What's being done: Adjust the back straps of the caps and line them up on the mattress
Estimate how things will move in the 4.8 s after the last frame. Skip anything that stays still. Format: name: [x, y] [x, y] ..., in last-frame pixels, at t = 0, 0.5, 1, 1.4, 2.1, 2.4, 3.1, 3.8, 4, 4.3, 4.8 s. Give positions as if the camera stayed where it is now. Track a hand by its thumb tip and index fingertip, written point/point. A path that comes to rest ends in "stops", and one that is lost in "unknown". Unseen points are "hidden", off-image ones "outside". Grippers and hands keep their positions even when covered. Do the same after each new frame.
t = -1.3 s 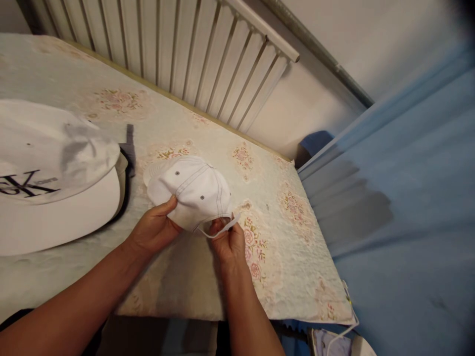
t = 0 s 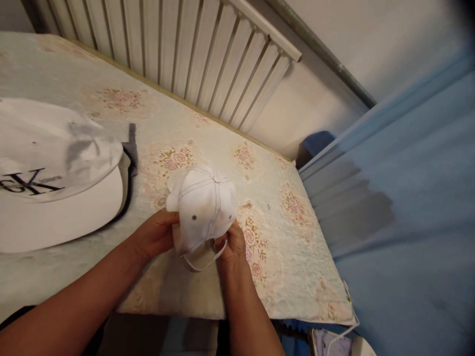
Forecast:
white baseball cap with metal buckle: [203, 205] [200, 212] [206, 213] [229, 204] [230, 199] [227, 195] [230, 195] [232, 196] [230, 197] [228, 197] [225, 197]
left hand: [191, 219]/[200, 210] [186, 206]/[196, 197] [192, 201]/[204, 201] [197, 208]/[201, 208] [201, 211]/[203, 216] [195, 203]/[198, 209] [198, 209]/[199, 210] [207, 220]/[204, 222] [211, 228]/[207, 226] [213, 227]/[208, 223] [209, 218]/[204, 219]
right hand: [219, 221]/[223, 204] [225, 211]/[211, 212] [229, 213]/[229, 204] [254, 211]/[259, 204] [250, 211]/[251, 199] [224, 225]/[230, 201] [234, 216]/[239, 202] [234, 213]/[238, 201] [227, 214]/[229, 205] [224, 215]/[228, 202] [208, 223]/[217, 203]

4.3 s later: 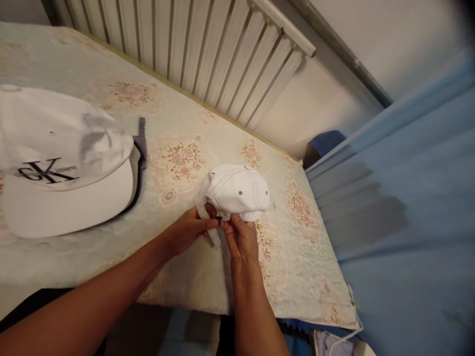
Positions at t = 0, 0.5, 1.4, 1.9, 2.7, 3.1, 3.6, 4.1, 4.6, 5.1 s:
left hand: [220, 223]/[214, 219] [216, 214]/[211, 215] [216, 216]/[216, 218] [212, 205]/[211, 211] [211, 209]/[199, 210] [227, 225]/[222, 221] [211, 206]/[206, 209] [212, 206]/[207, 209] [213, 207]/[207, 211] [216, 213]/[210, 216]
right hand: [231, 211]/[236, 199] [216, 219]/[225, 200] [227, 214]/[231, 209] [230, 214]/[235, 210] [235, 211]/[235, 209] [232, 213]/[230, 214] [232, 213]/[237, 209] [227, 214]/[230, 213] [225, 215]/[228, 215] [223, 217]/[222, 221]

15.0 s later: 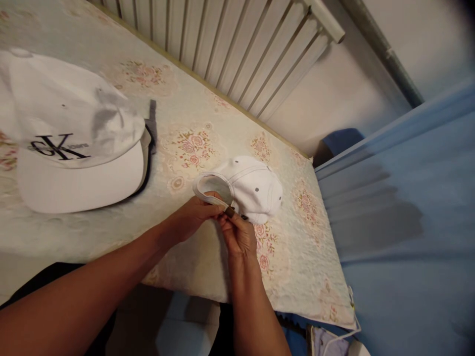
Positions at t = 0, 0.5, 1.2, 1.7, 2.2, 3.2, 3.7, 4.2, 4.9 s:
left hand: [225, 208]/[221, 212] [226, 210]/[221, 213] [227, 212]/[223, 214] [225, 204]/[219, 209] [223, 201]/[219, 205] [225, 205]/[220, 209] [225, 202]/[220, 207] [226, 208]/[219, 211] [210, 177]/[221, 184]
right hand: [225, 210]/[229, 205] [230, 209]/[234, 204] [228, 207]/[235, 208] [229, 206]/[231, 204] [227, 206]/[232, 207] [229, 209]/[230, 204] [226, 210]/[231, 204] [229, 211]/[229, 203] [229, 221]/[238, 198]

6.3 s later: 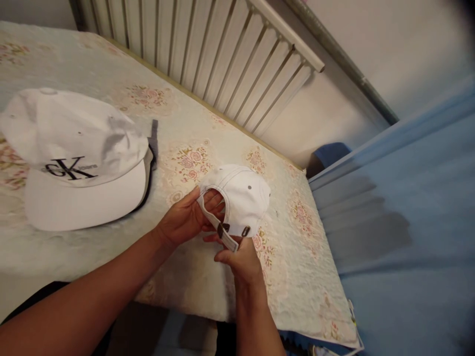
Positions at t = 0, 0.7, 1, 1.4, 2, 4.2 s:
left hand: [202, 184]/[215, 192] [202, 187]/[212, 196] [202, 188]/[212, 193] [203, 189]/[218, 194] [223, 220]/[219, 229] [211, 193]/[214, 196]
right hand: [211, 256]/[216, 227] [231, 229]/[234, 215] [227, 231]/[235, 217] [259, 239]/[243, 213] [237, 221]/[242, 215] [218, 228]/[228, 217]

